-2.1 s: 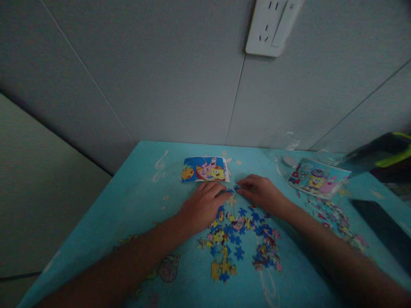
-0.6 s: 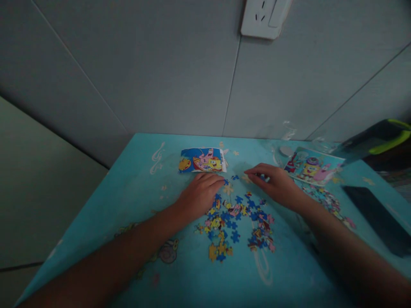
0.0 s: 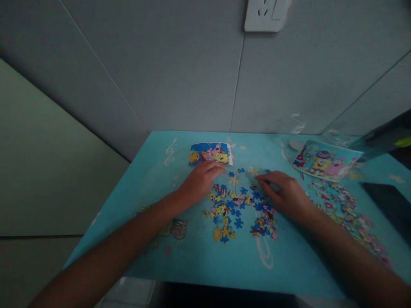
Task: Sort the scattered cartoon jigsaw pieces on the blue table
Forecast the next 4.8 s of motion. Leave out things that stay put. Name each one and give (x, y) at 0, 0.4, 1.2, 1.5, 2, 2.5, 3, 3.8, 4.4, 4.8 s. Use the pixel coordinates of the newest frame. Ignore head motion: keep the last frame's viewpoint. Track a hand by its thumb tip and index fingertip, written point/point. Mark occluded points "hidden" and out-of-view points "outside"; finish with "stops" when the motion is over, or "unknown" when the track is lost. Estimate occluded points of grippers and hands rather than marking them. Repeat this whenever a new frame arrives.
blue jigsaw piece: (223, 187) (224, 187) (223, 188) (219, 183) (215, 176) (216, 174) stops
left hand: (215, 174)/(227, 173) (217, 200)/(226, 194) (222, 201)/(228, 195) (219, 194)/(224, 188) (211, 187)/(219, 178) (212, 187)/(219, 179) (212, 186)/(219, 176) (214, 188)/(220, 178) (217, 214)/(222, 211) (214, 220)/(218, 213)
right hand: (262, 184)/(255, 181) (258, 186)/(251, 183) (257, 188)/(251, 185) (257, 188)/(250, 186) (256, 189)/(249, 186) (256, 189)/(249, 186) (255, 189)/(249, 187) (257, 188)/(250, 185) (257, 188)/(251, 185) (227, 215)/(224, 210)

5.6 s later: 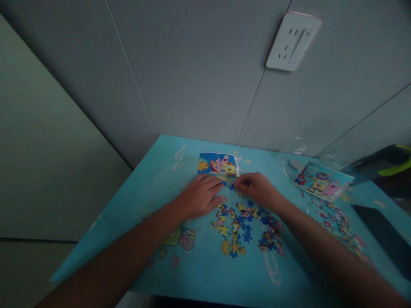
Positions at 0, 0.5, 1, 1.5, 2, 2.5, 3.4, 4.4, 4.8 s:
right hand: (236, 187)/(236, 190) (231, 184)/(231, 186) (231, 183)/(230, 184) (251, 186)/(245, 185) (242, 188)/(239, 185) (236, 186)/(233, 184) (246, 185)/(242, 181) (279, 205)/(272, 203) (272, 206)/(264, 203)

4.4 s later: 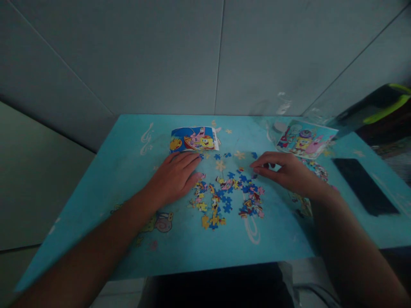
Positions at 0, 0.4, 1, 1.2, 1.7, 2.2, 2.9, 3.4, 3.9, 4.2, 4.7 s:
blue jigsaw piece: hidden hidden hidden hidden hidden hidden hidden (245, 188) (243, 183) (236, 170) (206, 153)
left hand: (201, 175)/(204, 161) (199, 174)/(202, 159) (198, 173)/(202, 159) (199, 174)/(202, 159) (200, 180)/(208, 167) (200, 182)/(209, 175) (201, 183)/(209, 177) (201, 183)/(209, 177) (201, 183)/(209, 177) (201, 177)/(206, 169) (200, 171)/(203, 161)
right hand: (257, 172)/(251, 171) (250, 174)/(244, 172) (230, 208)/(218, 204) (243, 185)/(235, 179) (266, 153)/(262, 151) (254, 188)/(251, 186) (252, 188)/(250, 186) (248, 193)/(245, 190) (247, 184)/(246, 186) (240, 170)/(238, 173) (209, 152)/(207, 154)

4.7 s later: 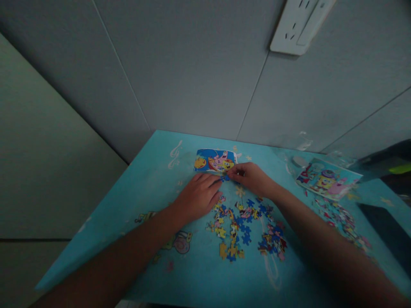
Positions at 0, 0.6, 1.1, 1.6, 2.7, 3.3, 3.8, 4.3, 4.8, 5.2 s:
blue jigsaw piece: (227, 176) (227, 179) (247, 183) (258, 184) (260, 188) (251, 197) hidden hidden hidden hidden
right hand: (232, 176)/(228, 178) (232, 178)/(228, 179) (251, 182)/(245, 179) (264, 182)/(261, 180) (265, 191)/(258, 183) (255, 199)/(246, 192) (235, 182)/(229, 179) (235, 184)/(227, 181) (232, 185)/(225, 185) (232, 185)/(228, 184)

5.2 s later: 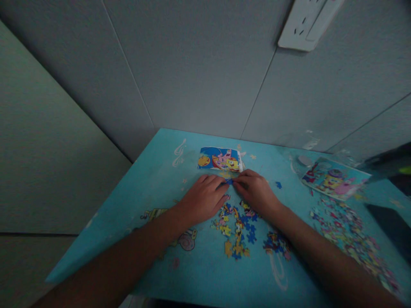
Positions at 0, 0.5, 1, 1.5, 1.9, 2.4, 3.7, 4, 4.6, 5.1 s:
yellow jigsaw piece: hidden hidden hidden hidden hidden hidden (239, 251) (239, 251) (240, 250) (231, 268)
left hand: (229, 198)/(232, 188) (229, 198)/(231, 188) (229, 198)/(232, 187) (229, 197)/(234, 185) (228, 196)/(231, 183) (223, 193)/(227, 182) (222, 192)/(227, 181) stops
right hand: (237, 184)/(232, 183) (237, 183)/(234, 185) (236, 186)/(231, 185) (251, 179)/(242, 176) (285, 191)/(278, 188) (281, 194)/(274, 191) (258, 229)/(249, 222) (270, 231)/(261, 225) (258, 262)/(247, 259) (270, 250)/(253, 243)

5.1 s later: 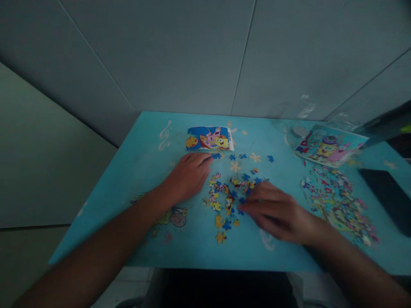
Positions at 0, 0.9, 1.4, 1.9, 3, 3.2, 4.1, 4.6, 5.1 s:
left hand: (208, 171)/(216, 161) (210, 172)/(216, 161) (211, 173)/(216, 162) (211, 174)/(215, 162) (212, 177)/(218, 162) (212, 177)/(217, 162) (212, 176)/(218, 161) (210, 175)/(218, 162) (215, 184)/(225, 177)
right hand: (255, 220)/(238, 214) (271, 208)/(265, 204) (285, 187)/(278, 182) (281, 176)/(275, 175) (289, 190)/(284, 190) (287, 193)/(281, 190) (283, 188)/(280, 186) (275, 181)/(268, 182) (261, 192)/(250, 188)

